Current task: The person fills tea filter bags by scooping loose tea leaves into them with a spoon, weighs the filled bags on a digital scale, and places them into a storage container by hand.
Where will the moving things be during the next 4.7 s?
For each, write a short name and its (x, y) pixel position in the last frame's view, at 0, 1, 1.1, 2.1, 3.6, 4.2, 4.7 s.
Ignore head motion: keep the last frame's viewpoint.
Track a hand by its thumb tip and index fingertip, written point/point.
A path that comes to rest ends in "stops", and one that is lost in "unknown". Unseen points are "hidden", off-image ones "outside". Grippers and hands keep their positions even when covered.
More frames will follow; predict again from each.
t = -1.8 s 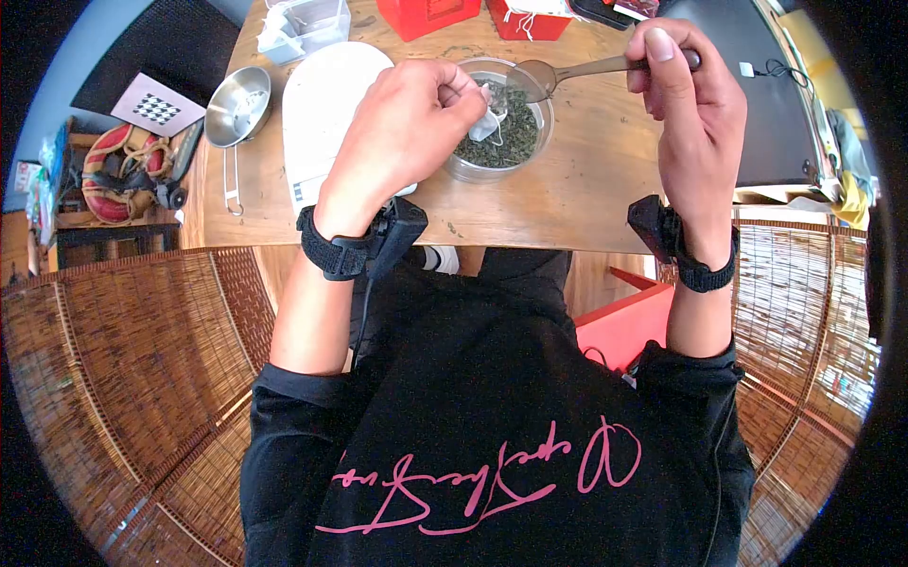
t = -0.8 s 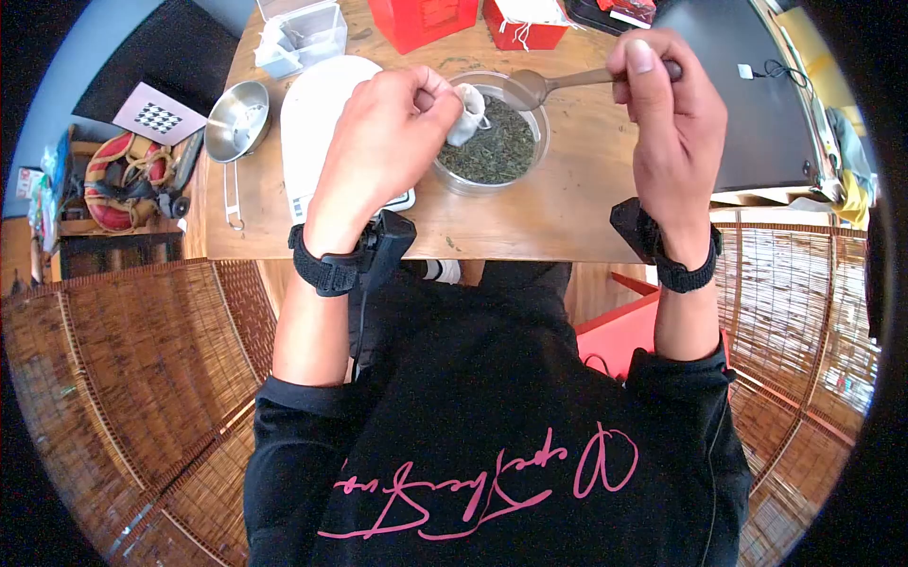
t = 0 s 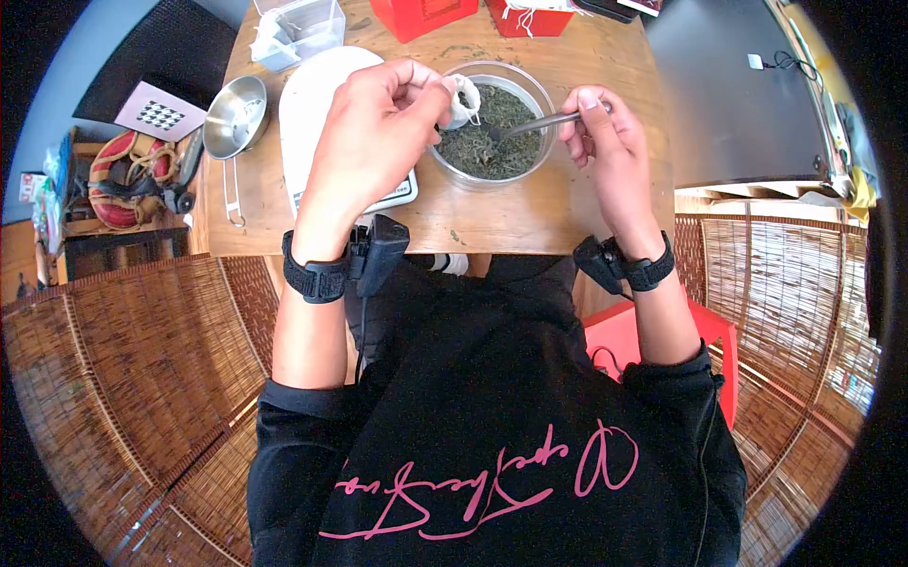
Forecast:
long metal spoon: (545, 122) (596, 69) (596, 69) (557, 86) (605, 74) (579, 79) (576, 82)
white drawstring tea filter bag: (460, 103) (484, 120) (485, 120) (487, 120) (488, 109) (487, 118) (484, 120)
left hand: (447, 83)/(445, 103) (475, 100)/(464, 111) (472, 100)/(463, 109) (471, 106)/(462, 114) (473, 94)/(462, 104) stops
right hand: (583, 94)/(561, 105) (672, 45)/(643, 50) (667, 43)/(637, 46) (587, 57)/(572, 62) (681, 45)/(649, 50) (633, 59)/(607, 61) (629, 56)/(607, 64)

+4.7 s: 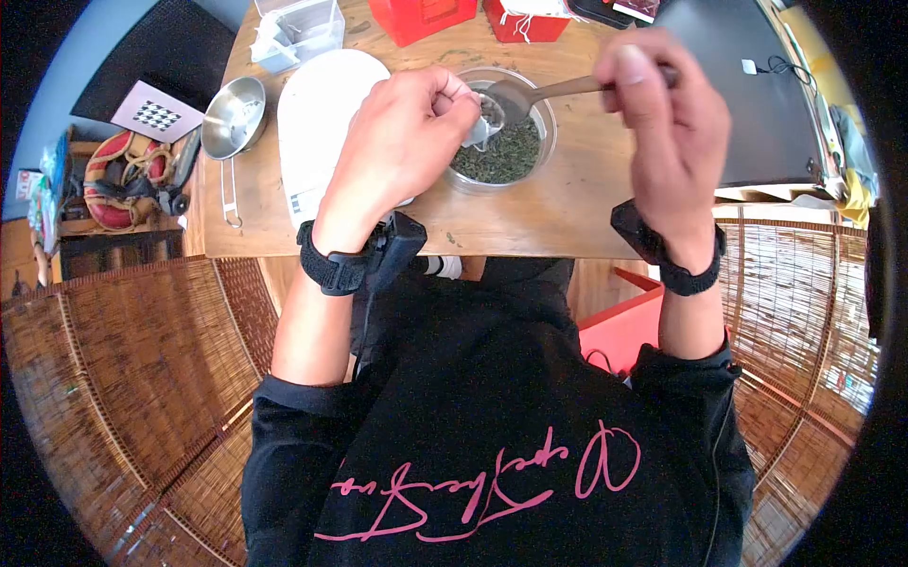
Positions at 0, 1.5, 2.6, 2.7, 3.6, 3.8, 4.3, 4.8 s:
long metal spoon: (573, 86) (550, 115) (552, 97) (575, 85) (569, 90) (561, 93) (542, 125) hidden
white drawstring tea filter bag: (482, 123) (461, 112) (475, 119) (473, 122) (483, 116) (480, 122) (478, 100) (483, 103)
left hand: (468, 102)/(459, 110) (447, 89)/(445, 104) (465, 94)/(460, 113) (460, 98)/(452, 117) (467, 98)/(463, 117) (468, 98)/(465, 115) (445, 77)/(458, 101) (452, 102)/(472, 113)
right hand: (625, 62)/(604, 69) (601, 77)/(580, 90) (621, 70)/(593, 72) (624, 73)/(599, 71) (637, 60)/(609, 61) (607, 71)/(585, 74) (563, 114)/(562, 113) (505, 117)/(511, 95)

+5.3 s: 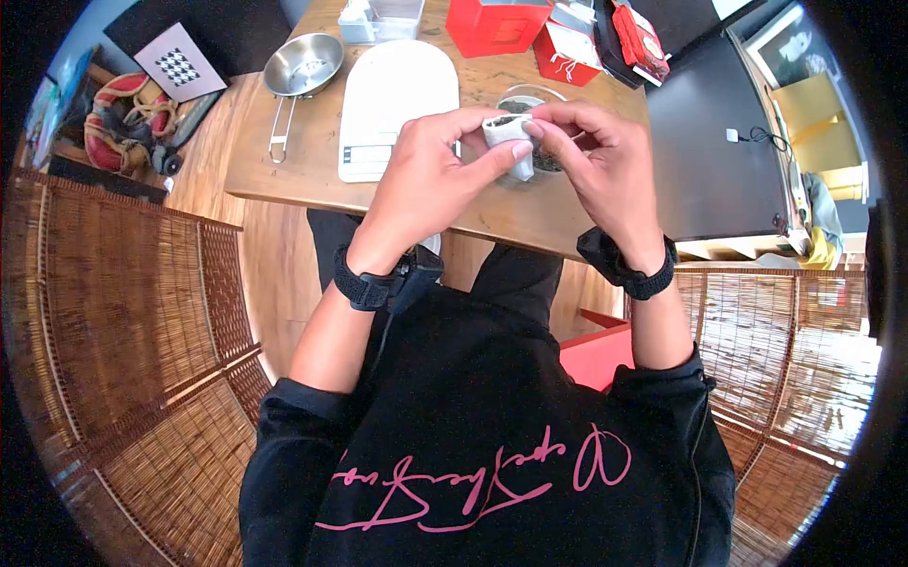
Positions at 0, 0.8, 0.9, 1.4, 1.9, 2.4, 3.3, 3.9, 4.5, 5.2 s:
white drawstring tea filter bag: (511, 142) (483, 185) (482, 185) (491, 169) (494, 158) (398, 80) (398, 94) stops
left hand: (527, 155)/(515, 124) (501, 201)/(492, 187) (498, 196)/(496, 180) (519, 173)/(507, 163) (521, 151)/(514, 149) (419, 62)/(417, 48) (405, 143)/(404, 123) (413, 182)/(410, 149) (416, 187)/(410, 150) (394, 141)/(393, 106)
right hand: (535, 128)/(534, 117) (500, 161)/(493, 151) (502, 164)/(492, 156) (534, 132)/(525, 129) (533, 118)/(526, 116) (621, 139)/(609, 122) (840, 374)/(820, 358) unknown

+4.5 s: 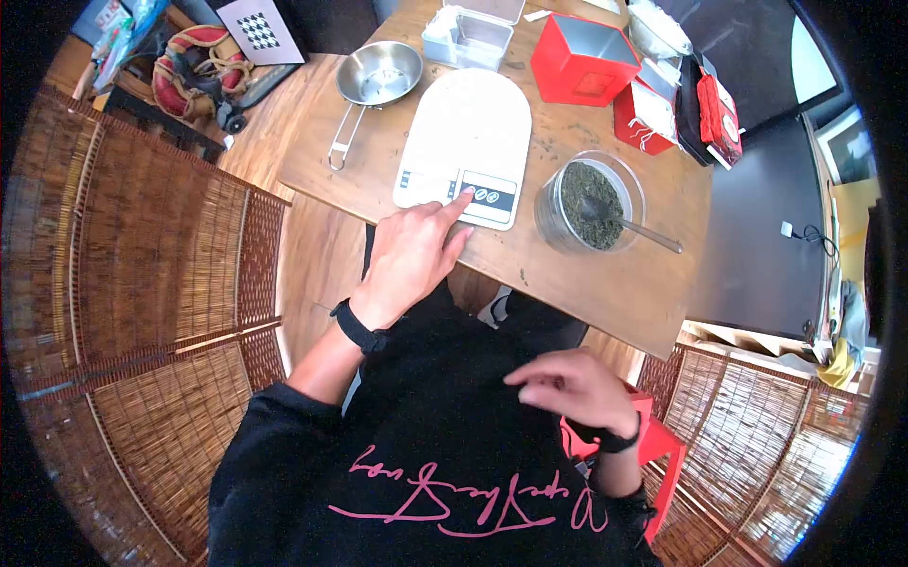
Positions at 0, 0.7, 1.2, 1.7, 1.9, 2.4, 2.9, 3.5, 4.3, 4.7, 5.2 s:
white drawstring tea filter bag: (470, 128) (470, 128) (470, 128) (474, 125) (476, 123) (482, 91) (540, 114) (480, 75) (481, 29) stops
left hand: (465, 231)/(468, 193) (454, 183)/(460, 146) (450, 124)/(489, 110) (474, 115)/(490, 105) (487, 127)/(492, 110) (506, 93)/(497, 74) (538, 104)/(543, 88) (484, 66)/(484, 54) (469, 21)/(488, 18) (472, 25)/(477, 12) (495, 1)/outside
right hand: (521, 396)/(512, 382) (543, 320)/(530, 336) (553, 317)/(535, 327) (553, 315)/(536, 325) (552, 312)/(534, 320) (552, 312)/(535, 320) (554, 313)/(534, 319) (557, 315)/(536, 320) (557, 322)/(537, 332) stops

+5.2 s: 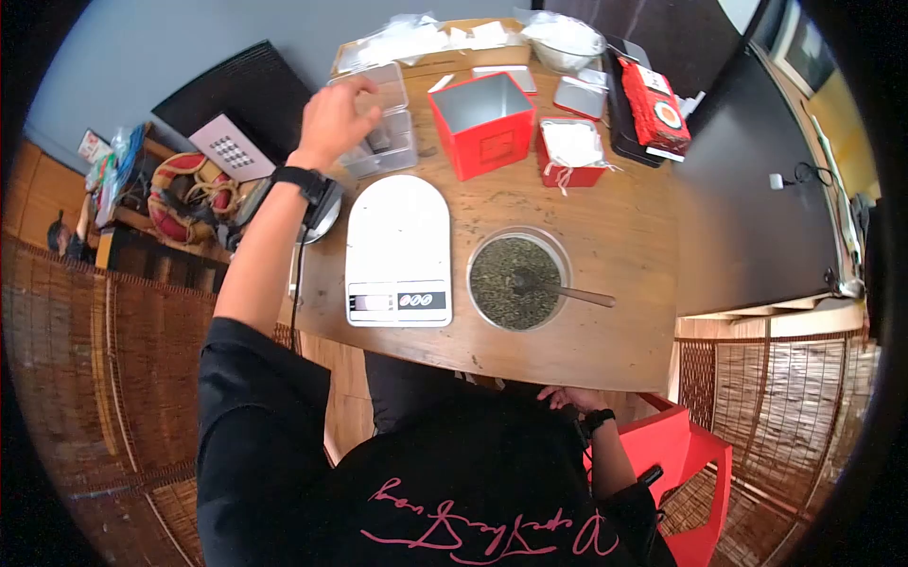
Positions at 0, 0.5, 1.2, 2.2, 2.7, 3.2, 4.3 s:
white drawstring tea filter bag: hidden hidden (529, 264) (503, 397) (513, 389) (507, 369) (508, 361)
left hand: (375, 106)/(372, 91) (560, 148)/(568, 142) (488, 285)/(495, 270) (499, 408)/(501, 394) (499, 401)/(512, 361) (486, 376)/(486, 364) (511, 385)/(506, 371)
right hand: (556, 376)/(540, 387) (557, 371)/(539, 390) (522, 424)/(525, 418) (511, 400)/(521, 393) (526, 390)/(524, 385) (551, 362)/(552, 361) (523, 368)/(523, 366)

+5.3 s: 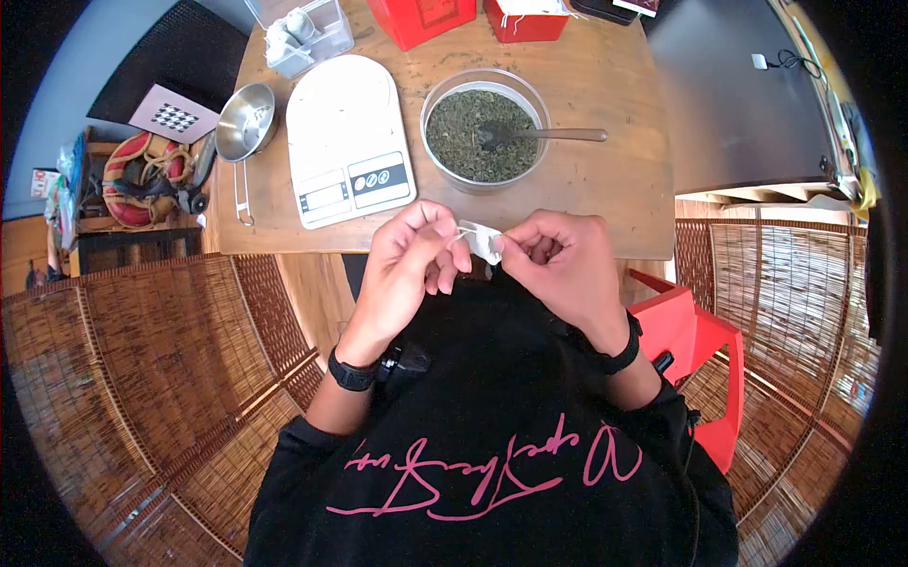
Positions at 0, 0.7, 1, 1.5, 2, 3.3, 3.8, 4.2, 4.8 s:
long metal spoon: (542, 133) (542, 133) (542, 133) (542, 133) (544, 135) (531, 159) (539, 152) (519, 135) (520, 126)
white drawstring tea filter bag: (482, 241) (477, 245) (472, 237) (471, 237) (425, 203) (436, 188) (419, 193) (407, 152) (439, 132)
left hand: (446, 228)/(456, 229) (467, 255)/(460, 265) (452, 253)/(448, 251) (467, 256)/(459, 206) (444, 221)/(433, 189) (449, 220)/(431, 162) (433, 205)/(421, 172) (423, 162)/(406, 138) (453, 140)/(439, 115)
right hand: (499, 247)/(510, 247) (494, 250)/(501, 252) (494, 247)/(506, 248) (488, 240)/(497, 242) (563, 158)/(580, 169) (579, 127)/(550, 144) (593, 122)/(561, 137) (564, 114)/(548, 124) (529, 125)/(532, 127)

